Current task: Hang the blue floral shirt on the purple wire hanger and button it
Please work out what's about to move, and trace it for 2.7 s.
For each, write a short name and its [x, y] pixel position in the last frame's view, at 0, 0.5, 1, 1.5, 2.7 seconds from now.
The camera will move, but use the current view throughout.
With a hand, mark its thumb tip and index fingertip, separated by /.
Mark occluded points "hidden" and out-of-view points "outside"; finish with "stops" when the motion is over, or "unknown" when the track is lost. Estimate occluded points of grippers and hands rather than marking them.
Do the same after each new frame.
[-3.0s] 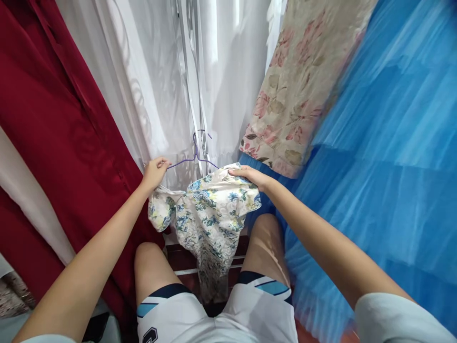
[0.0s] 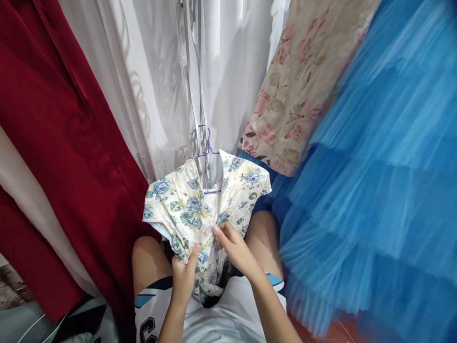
blue floral shirt: [204, 219] [207, 220] [207, 210] [214, 218] [241, 209]
left hand: [198, 245]/[193, 237] [208, 247]/[191, 237] [218, 249]/[227, 241] [209, 179]/[211, 171] [226, 205]/[228, 207]
right hand: [218, 229]/[219, 237] [214, 235]/[220, 245] [218, 183]/[219, 191] [214, 173]/[217, 178] [237, 207]/[224, 209]

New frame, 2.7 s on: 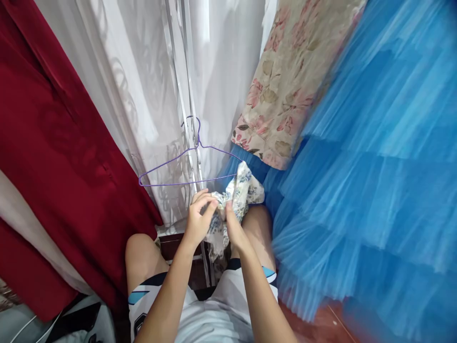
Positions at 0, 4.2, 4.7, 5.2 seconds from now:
blue floral shirt: [230, 205] [187, 216] [181, 215] [192, 207]
right hand: [226, 203]/[213, 205] [211, 240]/[205, 234] [195, 221]/[196, 229] [191, 229]/[195, 237]

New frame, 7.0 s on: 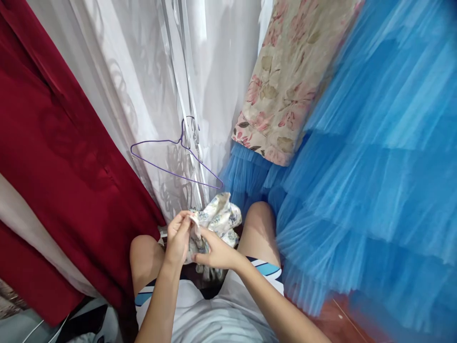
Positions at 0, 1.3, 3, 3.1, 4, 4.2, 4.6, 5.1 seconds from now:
blue floral shirt: [214, 227] [203, 206] [206, 217] [203, 215] [197, 220] [197, 220] [196, 219] [201, 216]
purple wire hanger: [178, 158] [178, 158] [209, 154] [203, 152] [197, 159] stops
right hand: [195, 251]/[192, 237] [218, 162]/[215, 159] [253, 175]/[247, 175] [249, 168]/[245, 168] [202, 225]/[205, 238] [202, 229]/[206, 240] [202, 228]/[205, 234] [237, 213]/[238, 222]

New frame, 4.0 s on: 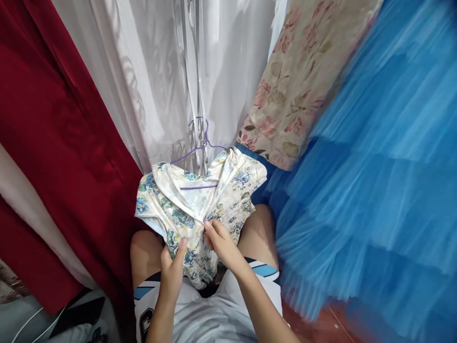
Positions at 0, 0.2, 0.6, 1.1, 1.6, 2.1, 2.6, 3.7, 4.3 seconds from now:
blue floral shirt: [200, 219] [200, 219] [199, 219] [204, 216] [210, 203] [210, 215] [207, 206] [232, 244] [195, 221]
left hand: [184, 240]/[180, 232] [186, 240]/[183, 232] [186, 241]/[181, 234] [163, 238]/[160, 232] [221, 234]/[222, 238] [200, 199]/[203, 189] [170, 149]/[174, 153] [223, 210]/[233, 210] [148, 182]/[154, 179]
right hand: [205, 224]/[207, 237] [204, 228]/[207, 239] [205, 227]/[207, 233] [240, 215]/[240, 223] [223, 214]/[226, 223] [210, 164]/[212, 168] [212, 182]/[217, 187] [222, 228]/[219, 228] [220, 182]/[219, 177]

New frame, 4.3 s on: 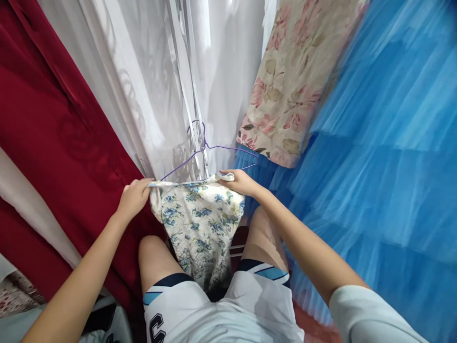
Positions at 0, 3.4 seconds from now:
left hand: [151, 188]/[157, 184] [181, 241]/[187, 230]
right hand: [221, 183]/[220, 179] [209, 225]/[211, 228]

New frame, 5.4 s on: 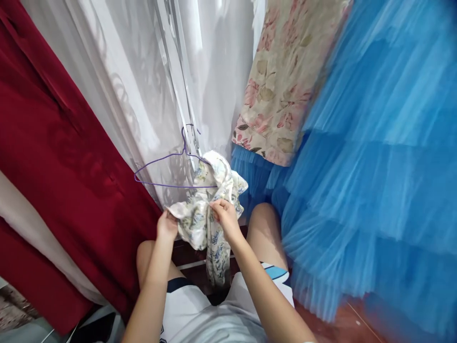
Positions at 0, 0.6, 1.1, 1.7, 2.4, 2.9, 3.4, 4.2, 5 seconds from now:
blue floral shirt: [213, 210] [239, 257] [226, 210] [198, 206] [200, 212] [136, 276] [197, 210] [203, 222] [207, 213]
purple wire hanger: [182, 168] [182, 168] [182, 168] [186, 159] [171, 153] [149, 220] [201, 150] [197, 163] [197, 160]
left hand: [170, 205]/[171, 207] [228, 234]/[233, 227] [206, 211]/[211, 210] [143, 180]/[147, 180] [156, 170]/[151, 175] unknown
right hand: [211, 204]/[214, 211] [233, 222]/[233, 229] [223, 159]/[226, 161] [217, 164]/[219, 170] [228, 138]/[225, 150] [204, 236]/[207, 184] [238, 179]/[234, 150] [245, 187]/[240, 165] [211, 235]/[210, 245]

